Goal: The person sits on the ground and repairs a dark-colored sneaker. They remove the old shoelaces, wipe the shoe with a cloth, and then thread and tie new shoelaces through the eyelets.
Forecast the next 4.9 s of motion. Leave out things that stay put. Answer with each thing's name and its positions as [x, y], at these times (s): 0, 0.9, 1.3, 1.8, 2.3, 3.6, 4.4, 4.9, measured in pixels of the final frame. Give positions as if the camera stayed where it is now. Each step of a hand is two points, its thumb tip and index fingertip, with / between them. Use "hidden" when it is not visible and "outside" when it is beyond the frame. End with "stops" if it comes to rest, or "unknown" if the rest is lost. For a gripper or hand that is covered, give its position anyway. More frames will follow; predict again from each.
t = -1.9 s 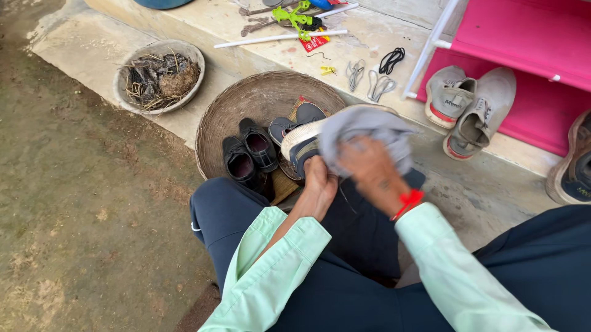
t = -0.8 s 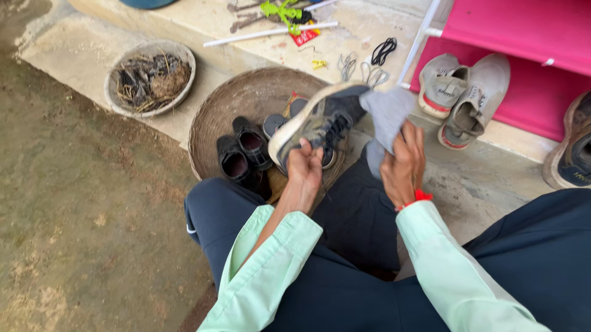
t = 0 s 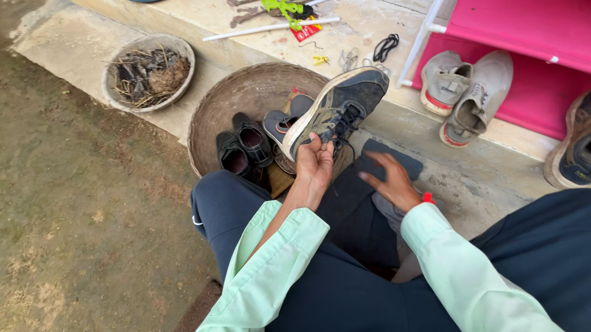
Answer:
dark sneaker with white sole: [337, 113] [352, 128] [346, 122] [358, 126] [357, 129] [365, 131] [368, 146] [369, 147]
dark shoelace: [346, 124] [346, 124] [346, 124] [387, 116] [383, 124] [383, 121] [383, 121] [386, 129]
left hand: [314, 132]/[317, 125] [353, 147]/[319, 124] [330, 144]/[318, 120] [330, 148]/[329, 122] [331, 150]/[330, 125] [341, 148]/[355, 117] [342, 156]/[346, 115] [347, 157]/[366, 126]
right hand: [361, 178]/[367, 152] [376, 144]/[382, 138] [360, 154]/[372, 127] [367, 154]/[357, 143] [368, 149]/[368, 142] [386, 127]/[382, 131] [377, 140]/[381, 136] [372, 140]/[375, 135]

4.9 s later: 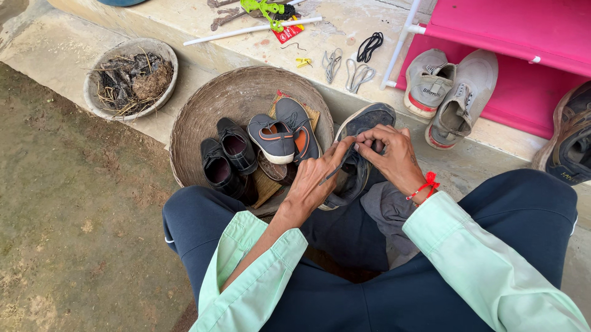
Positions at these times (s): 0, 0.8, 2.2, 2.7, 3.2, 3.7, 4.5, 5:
dark sneaker with white sole: [353, 155] [354, 158] [343, 148] [341, 146] [335, 150] [339, 150] [348, 162] [356, 161]
dark shoelace: [351, 149] [356, 152] [349, 141] [347, 140] [379, 134] [347, 143] [353, 140] [346, 148]
left hand: [331, 165]/[349, 134] [327, 167]/[341, 140] [319, 158]/[329, 131] [317, 156]/[326, 130] [313, 155]/[319, 130] [318, 159]/[326, 132] [333, 162]/[340, 142] [310, 139]/[300, 132]
right hand: [356, 148]/[359, 142] [373, 139]/[362, 137] [354, 151]/[357, 144] [359, 146]/[354, 144] [427, 107]/[422, 105] [351, 163]/[358, 154] [360, 166]/[381, 175] [369, 164]/[391, 172]

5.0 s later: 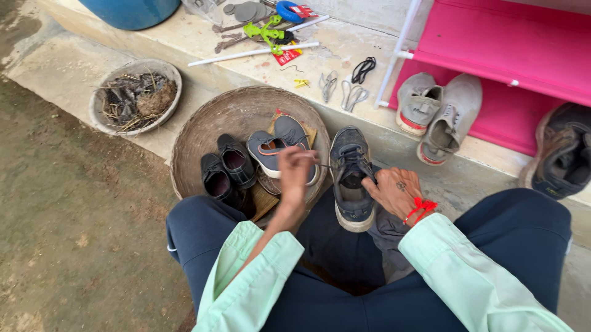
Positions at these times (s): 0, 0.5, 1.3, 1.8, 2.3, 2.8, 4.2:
dark sneaker with white sole: [353, 177] [360, 165] [380, 165] [387, 162] [352, 127] [347, 132] [345, 138]
dark shoelace: [342, 163] [383, 158] [383, 158] [383, 158] [383, 158] [383, 158] [349, 136]
left hand: [308, 155]/[299, 148] [348, 179]/[334, 186] [357, 174]/[344, 182] [364, 152]/[346, 163] [333, 127]/[319, 138] [335, 135]/[315, 146] [330, 146]/[321, 148]
right hand: [365, 179]/[386, 188] [373, 170]/[393, 180] [394, 189]/[412, 204] [412, 187]/[435, 188] [363, 147]/[382, 164] [367, 141]/[378, 162] [349, 149]/[350, 141]

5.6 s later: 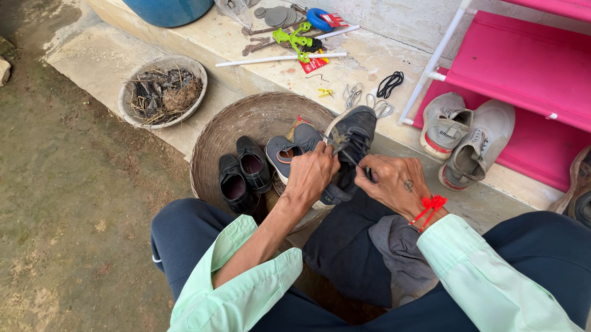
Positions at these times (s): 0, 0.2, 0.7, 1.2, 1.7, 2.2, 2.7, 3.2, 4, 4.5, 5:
dark sneaker with white sole: [347, 151] [351, 156] [344, 151] [350, 153] [342, 152] [342, 147] [352, 153] [364, 163] [362, 174] [362, 172] [358, 176]
dark shoelace: [353, 155] [356, 155] [351, 157] [358, 157] [376, 158] [348, 137] [360, 151] [369, 166] [364, 178] [363, 174] [359, 177]
left hand: [337, 156]/[327, 156] [342, 161]/[331, 162] [335, 155]/[324, 155] [340, 157]/[329, 157] [331, 150]/[320, 151] [329, 145]/[319, 147] [337, 154]/[328, 149] [345, 164]/[341, 156] [344, 171]/[351, 148] [349, 153]/[340, 175] [351, 165]/[352, 170]
right hand: [358, 171]/[362, 167] [356, 172]/[362, 162] [355, 177]/[362, 168] [361, 172]/[367, 169] [391, 138]/[390, 141] [364, 200]/[364, 197] [371, 168]/[373, 165] [380, 159]/[383, 149] [368, 165]/[368, 172] [370, 160]/[371, 167] [360, 175]/[364, 179]

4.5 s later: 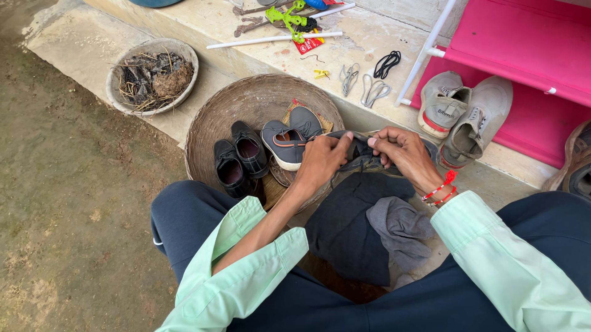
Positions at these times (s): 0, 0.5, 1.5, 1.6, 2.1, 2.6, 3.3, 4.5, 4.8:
dark sneaker with white sole: [364, 153] [360, 157] [364, 148] [364, 147] [352, 132] [350, 127] [346, 122] [341, 129] [341, 128]
dark shoelace: [364, 155] [361, 158] [358, 156] [357, 155] [353, 150] [355, 150] [356, 141] [354, 154] [353, 153]
left hand: [351, 134]/[341, 157] [352, 147]/[353, 152] [349, 141]/[351, 147] [349, 140]/[348, 150] [350, 133]/[347, 136] [355, 135]/[345, 140] [344, 122]/[339, 125] [352, 138]/[347, 142] [350, 136]/[343, 141]
right hand: [372, 141]/[372, 148] [362, 156]/[366, 160] [361, 152]/[360, 154] [361, 154]/[359, 156] [355, 155]/[357, 157] [359, 148]/[359, 152] [366, 145]/[364, 151] [360, 150]/[365, 152] [359, 150]/[366, 153]

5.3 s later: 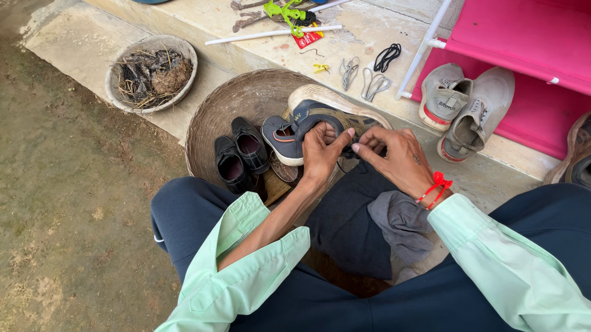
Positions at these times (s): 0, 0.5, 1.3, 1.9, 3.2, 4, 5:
dark sneaker with white sole: [340, 120] [336, 115] [342, 119] [345, 121] [340, 121] [335, 121] [342, 133]
left hand: [352, 131]/[347, 133] [343, 122]/[336, 129] [348, 125]/[343, 128] [353, 131]/[349, 133] [349, 129]/[345, 130] [342, 128]/[337, 129] [332, 123]/[330, 127]
right hand: [357, 148]/[365, 148] [360, 147]/[366, 150] [362, 148]/[362, 154] [359, 142]/[365, 148] [371, 142]/[362, 151] [381, 131]/[362, 144] [373, 163]/[383, 116]

